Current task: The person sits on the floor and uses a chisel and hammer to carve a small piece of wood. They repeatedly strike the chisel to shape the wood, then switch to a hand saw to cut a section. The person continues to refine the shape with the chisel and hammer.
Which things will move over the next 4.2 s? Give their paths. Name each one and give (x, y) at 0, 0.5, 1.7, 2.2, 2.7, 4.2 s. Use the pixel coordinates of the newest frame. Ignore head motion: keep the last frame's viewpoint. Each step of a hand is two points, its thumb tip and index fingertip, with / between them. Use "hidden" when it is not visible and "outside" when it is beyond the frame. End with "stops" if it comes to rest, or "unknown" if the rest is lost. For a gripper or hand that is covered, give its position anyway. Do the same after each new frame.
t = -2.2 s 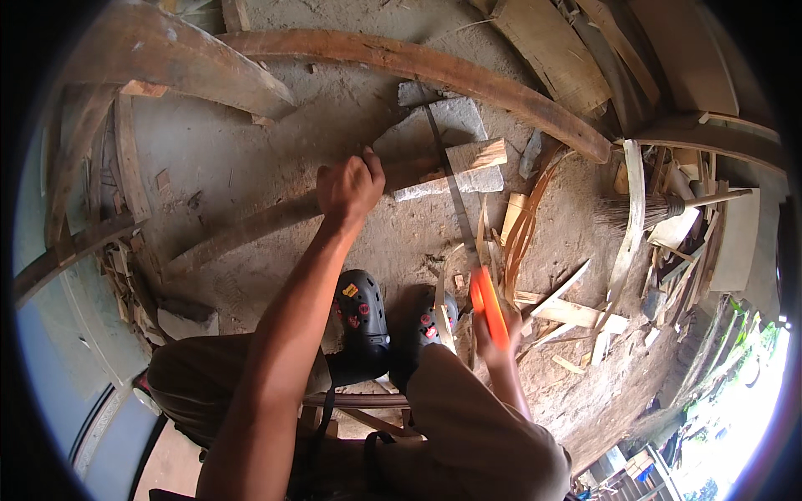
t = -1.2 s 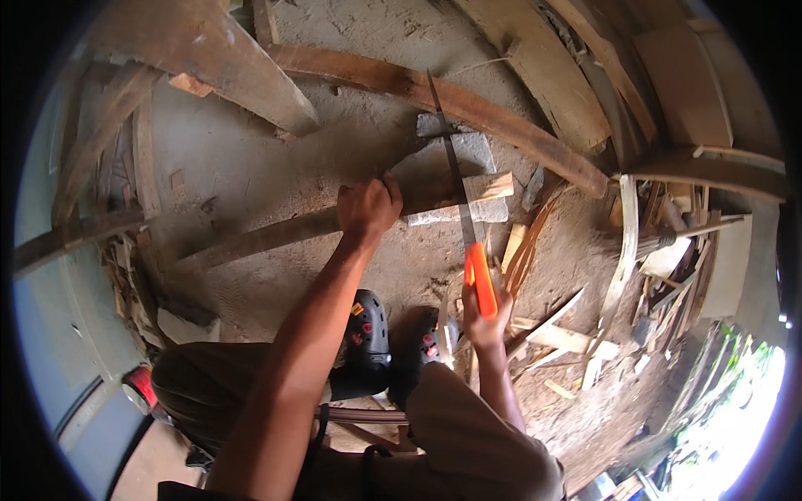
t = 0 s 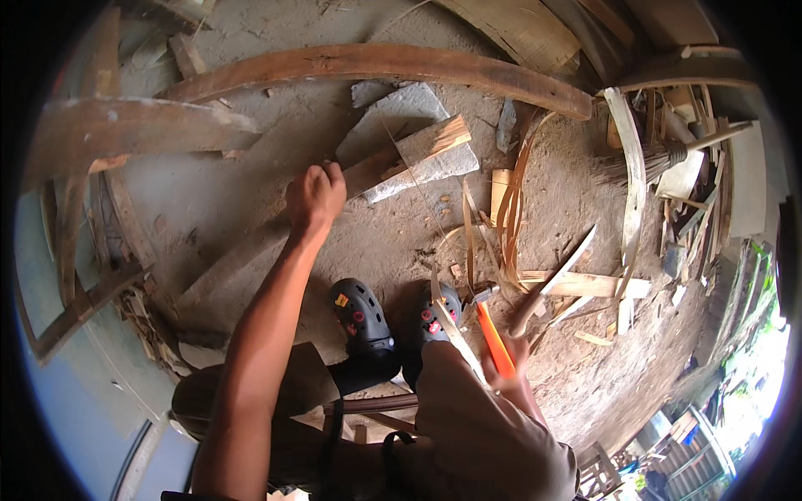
orange-handled hand saw: (461, 269) (467, 288) (425, 197) (434, 199) (418, 219) (434, 253)
dark notched wooden plank: (313, 203) (315, 207) (306, 205) (304, 202) (303, 205) (298, 209)
right hand: (483, 350)/(481, 338) (482, 346)/(482, 344) (446, 271)/(451, 273) (458, 277)/(460, 277) (440, 291)/(447, 296) (464, 328)/(462, 328)

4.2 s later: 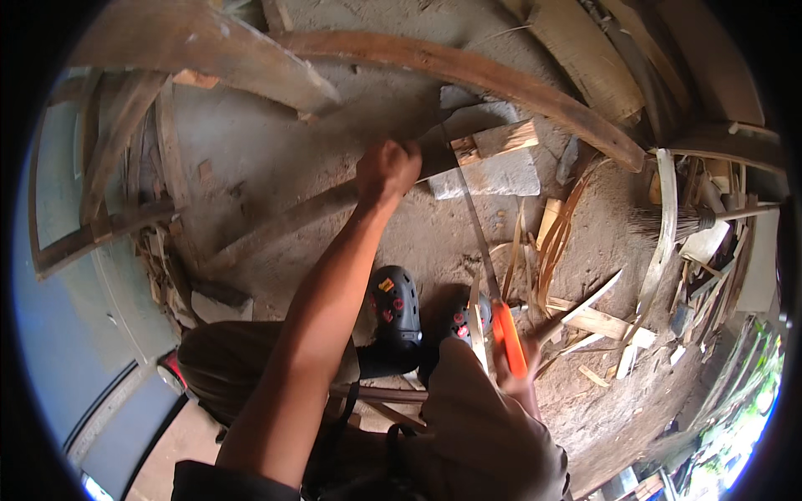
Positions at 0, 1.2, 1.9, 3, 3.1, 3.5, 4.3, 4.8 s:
orange-handled hand saw: (486, 261) (479, 212) (496, 266) (472, 211) (472, 209) (462, 189) (499, 265) (492, 251)
right hand: (498, 335)/(496, 335) (493, 283)/(499, 298) (510, 343)/(505, 343) (476, 280)/(480, 285) (482, 282)/(485, 287) (472, 271)/(476, 276) (513, 349)/(515, 354) (501, 322)/(503, 333)

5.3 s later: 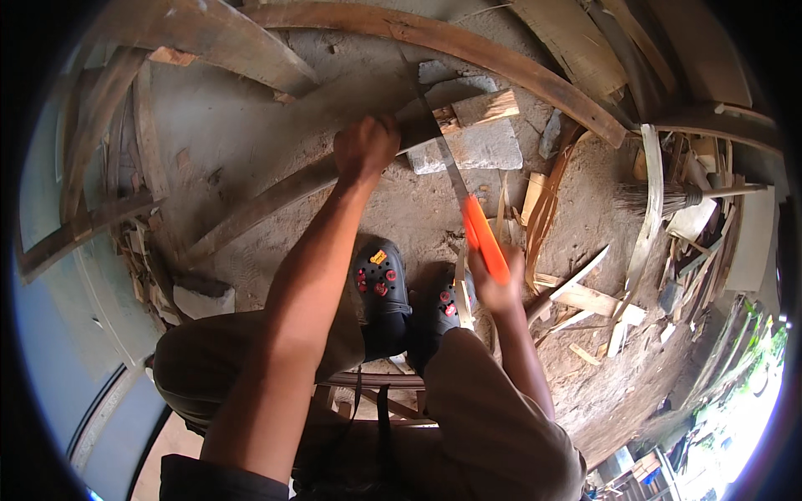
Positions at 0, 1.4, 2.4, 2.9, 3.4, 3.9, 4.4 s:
orange-handled hand saw: (460, 185) (462, 188) (437, 160) (436, 164) (446, 201) (456, 220) (468, 236)
left hand: (386, 115)/(380, 135) (388, 119)/(383, 142) (382, 117)/(372, 136) (377, 120)/(365, 138) (377, 116)/(363, 134) (372, 116)/(363, 137) (370, 121)/(358, 137)
right hand: (473, 263)/(476, 271) (477, 257)/(472, 258) (443, 238)/(452, 245) (442, 257)/(449, 259) (456, 296)/(457, 293) (466, 313)/(467, 302) (474, 340)/(479, 335)

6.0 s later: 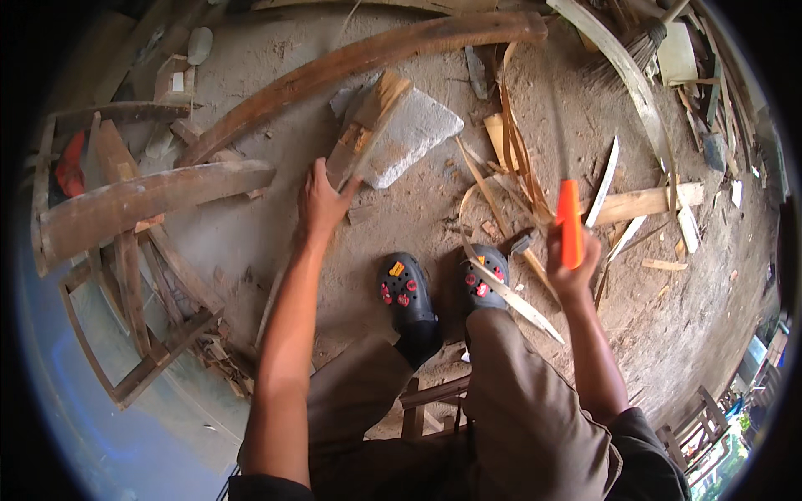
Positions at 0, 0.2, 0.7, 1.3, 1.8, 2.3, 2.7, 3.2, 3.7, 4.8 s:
orange-handled hand saw: (565, 160) (579, 176) (553, 182) (530, 169) stops
dark notched wooden plank: (313, 207) (314, 207) (345, 228) (372, 242) (370, 241) (350, 256) stops
machete with wooden handle: (600, 194) (600, 194) (600, 194) (600, 194) (597, 197) (603, 202) (482, 245) (474, 242) (465, 241) (414, 177)
left hand: (347, 163)/(322, 156) (348, 168)/(316, 150) (373, 190)/(357, 182) (396, 215)/(379, 217) (403, 225)/(386, 205) (411, 235)/(387, 205) (411, 234)/(387, 204) (412, 235)/(388, 205) (411, 235)/(388, 205) (451, 191)/(443, 186)
right hand: (543, 236)/(543, 238) (573, 243)/(572, 249) (557, 245)/(565, 248) (553, 239)/(576, 218) (575, 238)/(596, 234) (606, 253)/(602, 240) (557, 307)/(548, 269) (553, 297)/(540, 259) (545, 293)/(532, 254) (569, 125)/(572, 117)

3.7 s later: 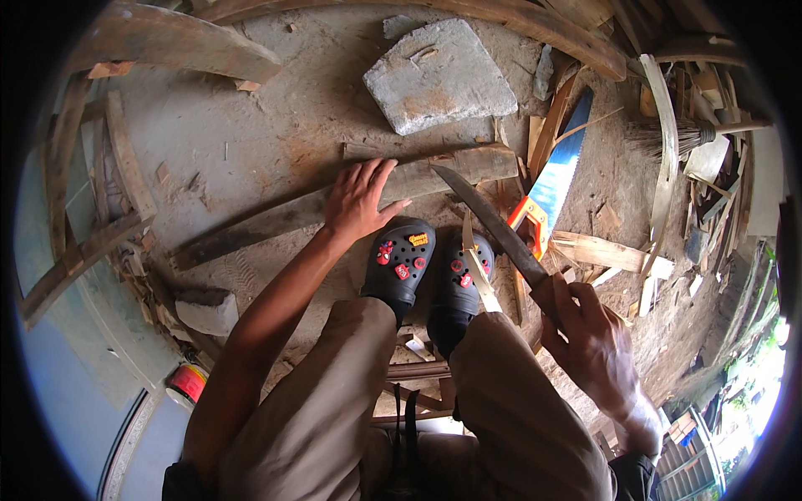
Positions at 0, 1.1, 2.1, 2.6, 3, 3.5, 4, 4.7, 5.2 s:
machete with wooden handle: (504, 238) (534, 148) (498, 128) (483, 121) (470, 119) (484, 127) (488, 136) (574, 156) (396, 126)
claw hammer with wooden handle: (519, 293) (519, 293) (577, 338) (644, 395) (640, 401) hidden (683, 423) (554, 286) (533, 238)
left hand: (403, 201)/(392, 160) (548, 185)/(533, 173) (542, 169)/(523, 147) (513, 146)/(507, 123) (506, 144)/(499, 131) (513, 156)/(507, 140) (519, 156)/(506, 150) (597, 182)/(586, 160) outside/(283, 43)
right hand: (554, 319)/(559, 277) (675, 190)/(671, 182) (519, 365)/(525, 357) (604, 415)/(600, 375) (601, 420)/(599, 377) (630, 433)/(644, 397) (611, 417)/(615, 383) (537, 328)/(516, 330) (522, 274)/(503, 285)

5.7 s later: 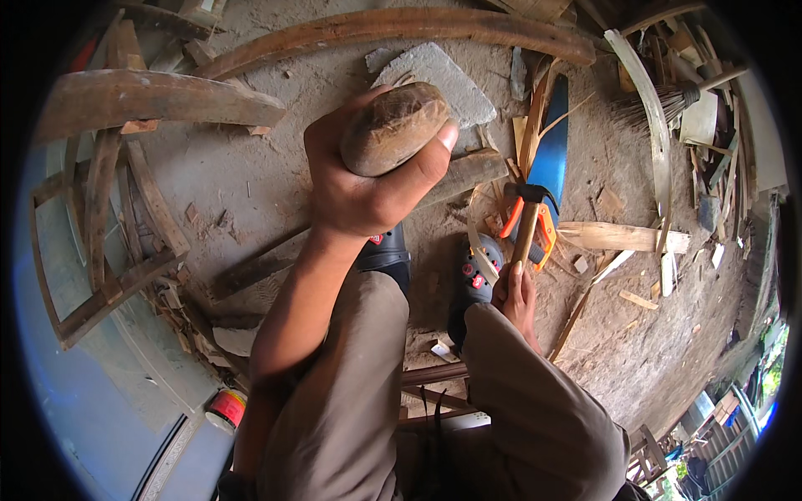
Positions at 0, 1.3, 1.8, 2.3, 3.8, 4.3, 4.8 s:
machete with wooden handle: (396, 132) (430, 146) (431, 147) (428, 150) (442, 167) (441, 161) (442, 160)
claw hammer with wooden handle: (526, 229) (521, 229) (521, 228) (520, 228) (722, 279) (645, 279) (672, 226)
left hand: (444, 134)/(434, 124) (470, 163)/(470, 146) (472, 161)/(468, 147) (469, 162)/(464, 152) (476, 168)/(460, 168) (469, 167)/(461, 159) (475, 162)/(458, 162)
right hand: (520, 264)/(504, 278) (516, 263)/(500, 276) (516, 263)/(500, 276) (516, 262)/(500, 276) (645, 430)/(629, 372) (595, 382)/(599, 352) (619, 376)/(615, 340)

